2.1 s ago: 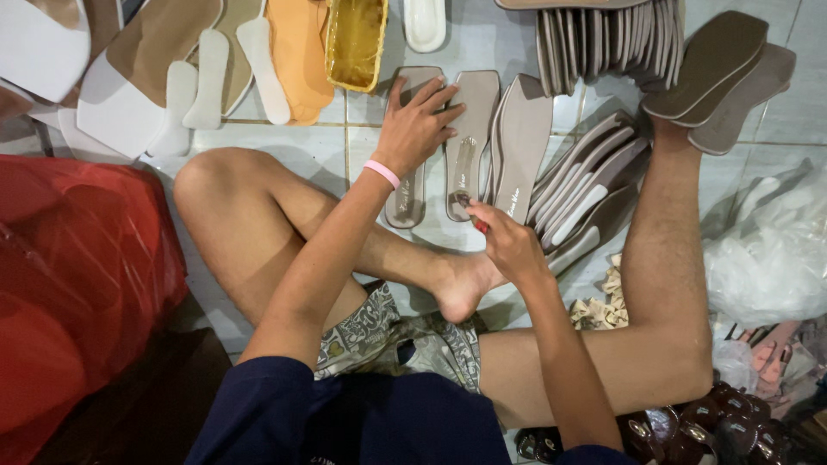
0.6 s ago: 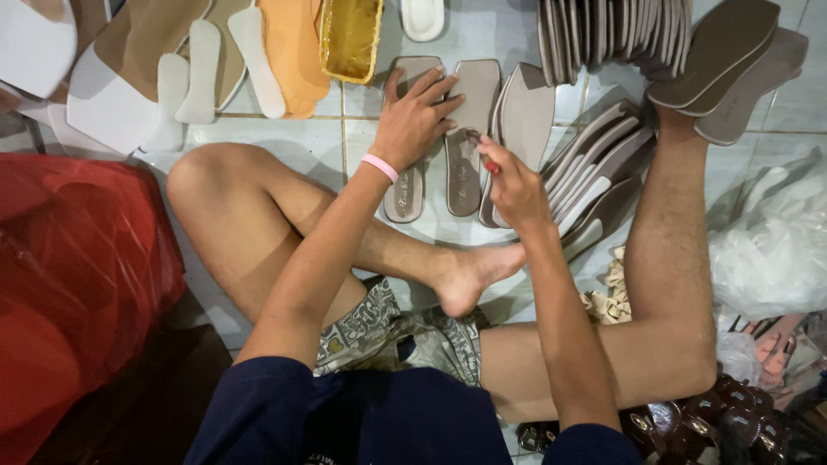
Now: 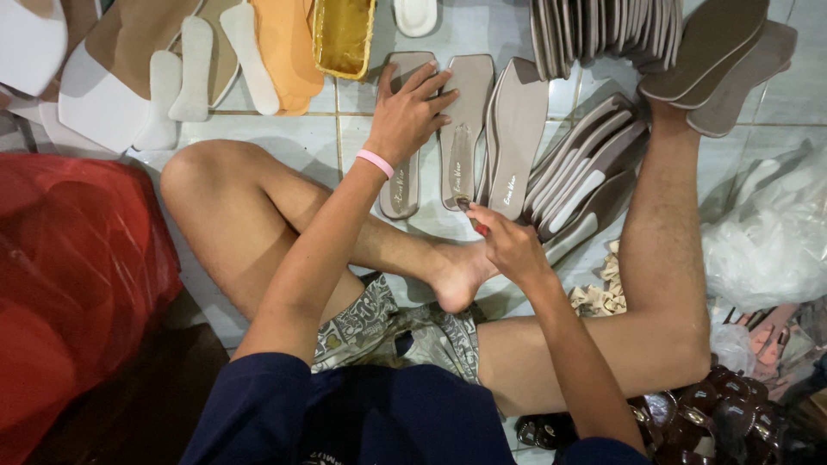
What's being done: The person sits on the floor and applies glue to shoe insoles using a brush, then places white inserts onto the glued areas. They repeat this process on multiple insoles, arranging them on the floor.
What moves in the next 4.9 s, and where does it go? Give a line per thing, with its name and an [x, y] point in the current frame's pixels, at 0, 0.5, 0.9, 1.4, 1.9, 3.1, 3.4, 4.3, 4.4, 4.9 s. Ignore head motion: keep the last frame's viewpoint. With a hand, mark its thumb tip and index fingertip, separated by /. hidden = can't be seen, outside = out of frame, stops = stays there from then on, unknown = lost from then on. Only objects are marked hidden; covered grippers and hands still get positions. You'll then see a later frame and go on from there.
glue brush with red-tipped handle: [473, 218] [474, 198] [479, 192] [481, 133] [488, 101] [345, 63] stops
white foam insert: [162, 99] [162, 99] [162, 99] [162, 99] [162, 99] [162, 99] [167, 106] [187, 128] [189, 130] [417, 232]
white foam insert: [194, 70] [194, 70] [194, 70] [194, 70] [194, 70] [194, 70] [196, 66] [204, 52] [245, 86] [423, 234]
left hand: [446, 122]/[454, 96] [445, 121]/[454, 95] [446, 123]/[455, 97] [445, 123]/[454, 96] [390, 129]/[410, 104] [380, 178]/[379, 168] [372, 177]/[363, 171] [190, 67]/[178, 48] [256, 110]/[255, 94] [391, 231]/[393, 220]
right hand: [492, 228]/[475, 211] [484, 201]/[471, 186] [487, 197]/[478, 182] [489, 145]/[483, 126] [527, 112]/[543, 92] [429, 140]/[427, 123] [598, 238]/[605, 227] [533, 224]/[532, 215] [531, 224]/[534, 212] [428, 248]/[435, 225]

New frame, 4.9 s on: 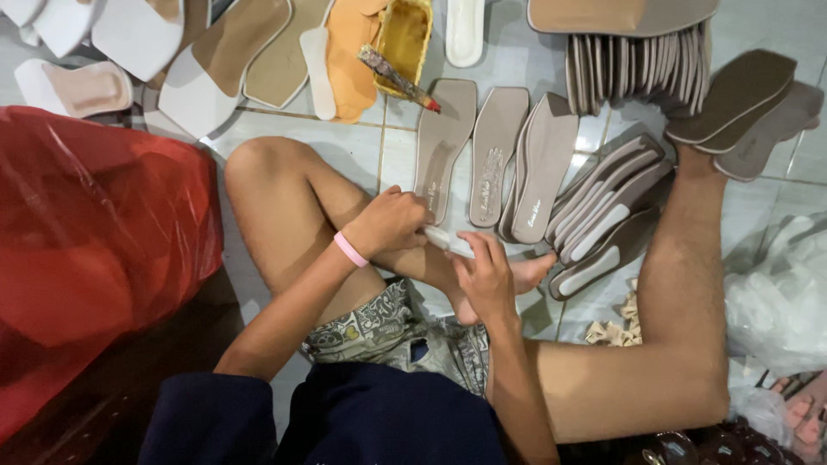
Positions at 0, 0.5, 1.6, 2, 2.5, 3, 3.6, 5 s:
white foam insert: [443, 239] [477, 229] [437, 179] [436, 180] [444, 166] [438, 177] stops
white foam insert: [448, 242] [405, 183] [341, 141] stops
left hand: [418, 239]/[421, 228] [385, 191]/[393, 185] [440, 150]/[440, 142] [441, 151]/[442, 143] [443, 138]/[446, 131] [445, 146]/[448, 139] [444, 151]/[445, 143] [436, 147]/[434, 144]
right hand: [452, 256]/[460, 234] [464, 237]/[468, 233] [454, 213]/[461, 197] [437, 213]/[455, 193] [460, 199]/[464, 187] [438, 208]/[453, 189] [434, 211]/[451, 189] [427, 216]/[450, 187]

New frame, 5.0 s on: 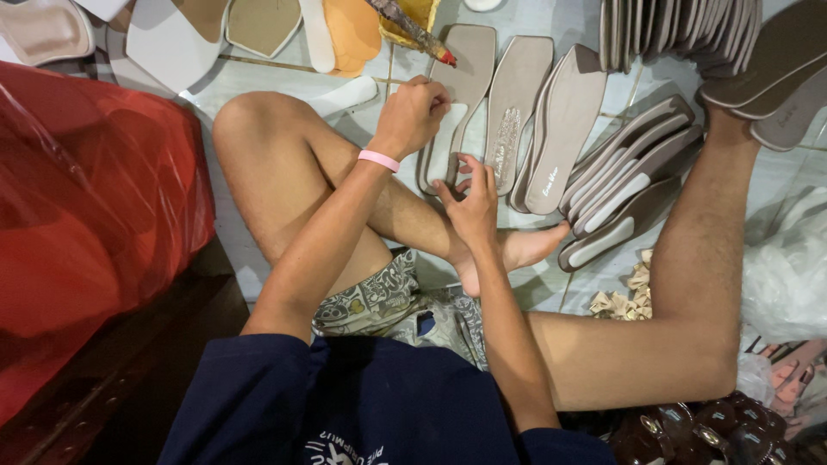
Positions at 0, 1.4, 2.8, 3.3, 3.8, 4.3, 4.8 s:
left hand: [446, 106]/[444, 102] [441, 139]/[428, 99] [433, 105]/[423, 92] [441, 110]/[425, 94] [436, 153]/[440, 95] [437, 142]/[449, 108] [435, 137]/[449, 112]

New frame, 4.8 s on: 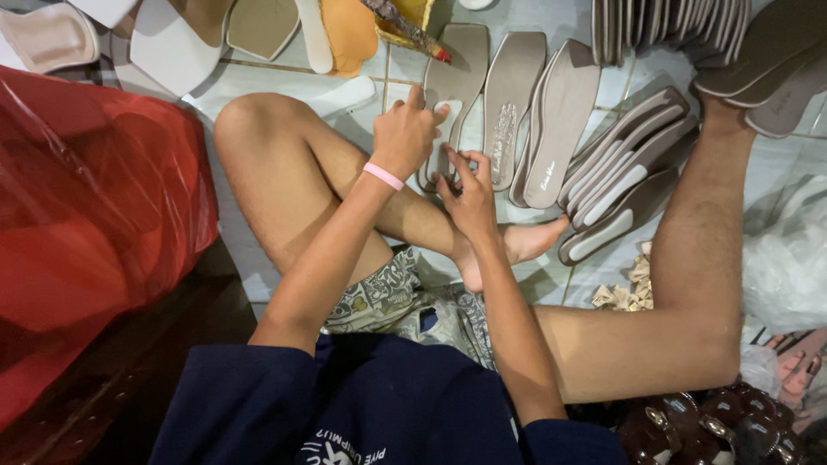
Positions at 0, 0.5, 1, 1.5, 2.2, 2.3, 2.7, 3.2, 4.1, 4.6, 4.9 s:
white foam insert: [339, 97] [339, 97] [339, 97] [339, 97] [339, 97] [339, 97] [339, 97] [342, 87] [466, 197] [542, 171] [541, 167]
left hand: [433, 135]/[446, 110] [440, 128]/[445, 114] [442, 112]/[426, 103] [448, 110]/[421, 106] [449, 104]/[423, 100] [444, 98]/[422, 99] [428, 92]/[414, 93] [321, 79]/[324, 73] [472, 185]/[480, 156] [482, 195]/[472, 126] [479, 188]/[472, 119]
right hand: [434, 175]/[444, 140] [434, 175]/[442, 142] [449, 169]/[456, 137] [437, 174]/[442, 147] [435, 172]/[441, 143] [437, 172]/[441, 144] [449, 166]/[453, 138] [450, 168]/[456, 145] [480, 222]/[482, 204] [523, 197]/[528, 189] [522, 191]/[528, 183]

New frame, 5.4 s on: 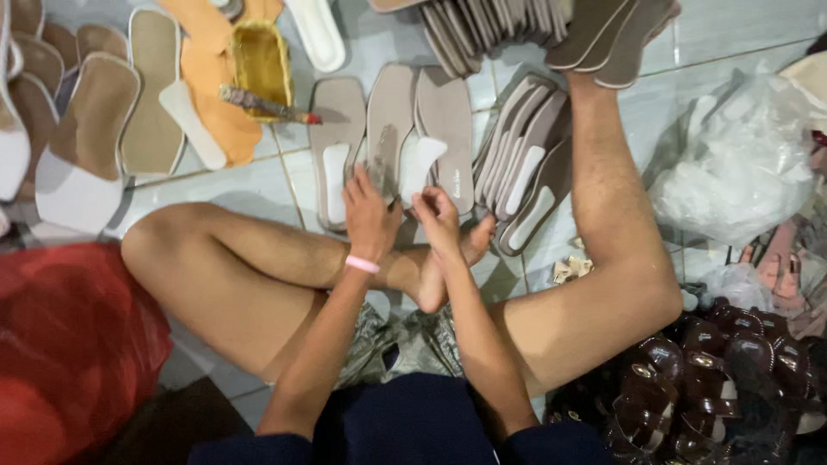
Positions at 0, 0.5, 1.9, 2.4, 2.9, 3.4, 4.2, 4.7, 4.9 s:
white foam insert: [417, 168] [428, 154] [394, 189] [392, 188] stops
taupe insole: [388, 136] [386, 155] stops
left hand: [400, 202]/[355, 161] [408, 227]/[355, 178] [396, 174]/[388, 172] [393, 173]/[385, 165] [393, 169]/[386, 158] [394, 171]/[385, 160] [382, 169]/[380, 149] [383, 170]/[387, 153] [385, 172]/[389, 157]
right hand: [409, 183]/[413, 177] [416, 165]/[421, 156] [393, 212]/[405, 188] [391, 215]/[403, 188] [392, 216]/[405, 189] [391, 216]/[404, 189] [391, 218]/[396, 185] stops

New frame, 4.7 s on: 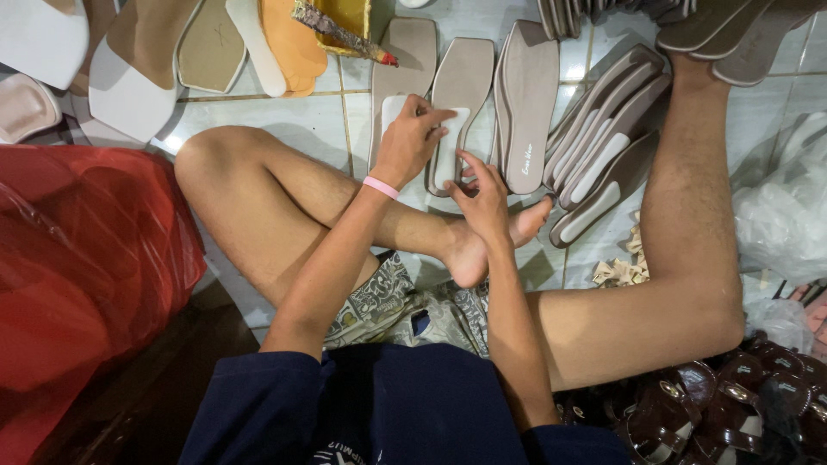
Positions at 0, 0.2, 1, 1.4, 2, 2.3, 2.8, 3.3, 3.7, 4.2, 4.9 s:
white foam insert: [390, 124] [390, 124] [390, 124] [390, 124] [390, 124] [390, 124] [390, 124] [390, 124] [382, 130] [380, 123] [378, 136]
left hand: [446, 130]/[455, 112] [447, 132]/[455, 117] [432, 112]/[444, 95] [446, 142]/[467, 115] [436, 142]/[467, 110] [429, 133]/[442, 102] [442, 183]/[446, 117] [441, 181]/[445, 116] [387, 130]/[385, 104] [360, 147]/[390, 108] [365, 156]/[382, 101]
right hand: [443, 183]/[457, 147] [443, 184]/[452, 149] [463, 172]/[468, 146] [446, 184]/[454, 152] [451, 182]/[455, 150] [466, 172]/[469, 146] [463, 174]/[468, 147] [460, 172]/[466, 146] [465, 168]/[472, 142] [443, 173]/[459, 117] [454, 155]/[468, 117]

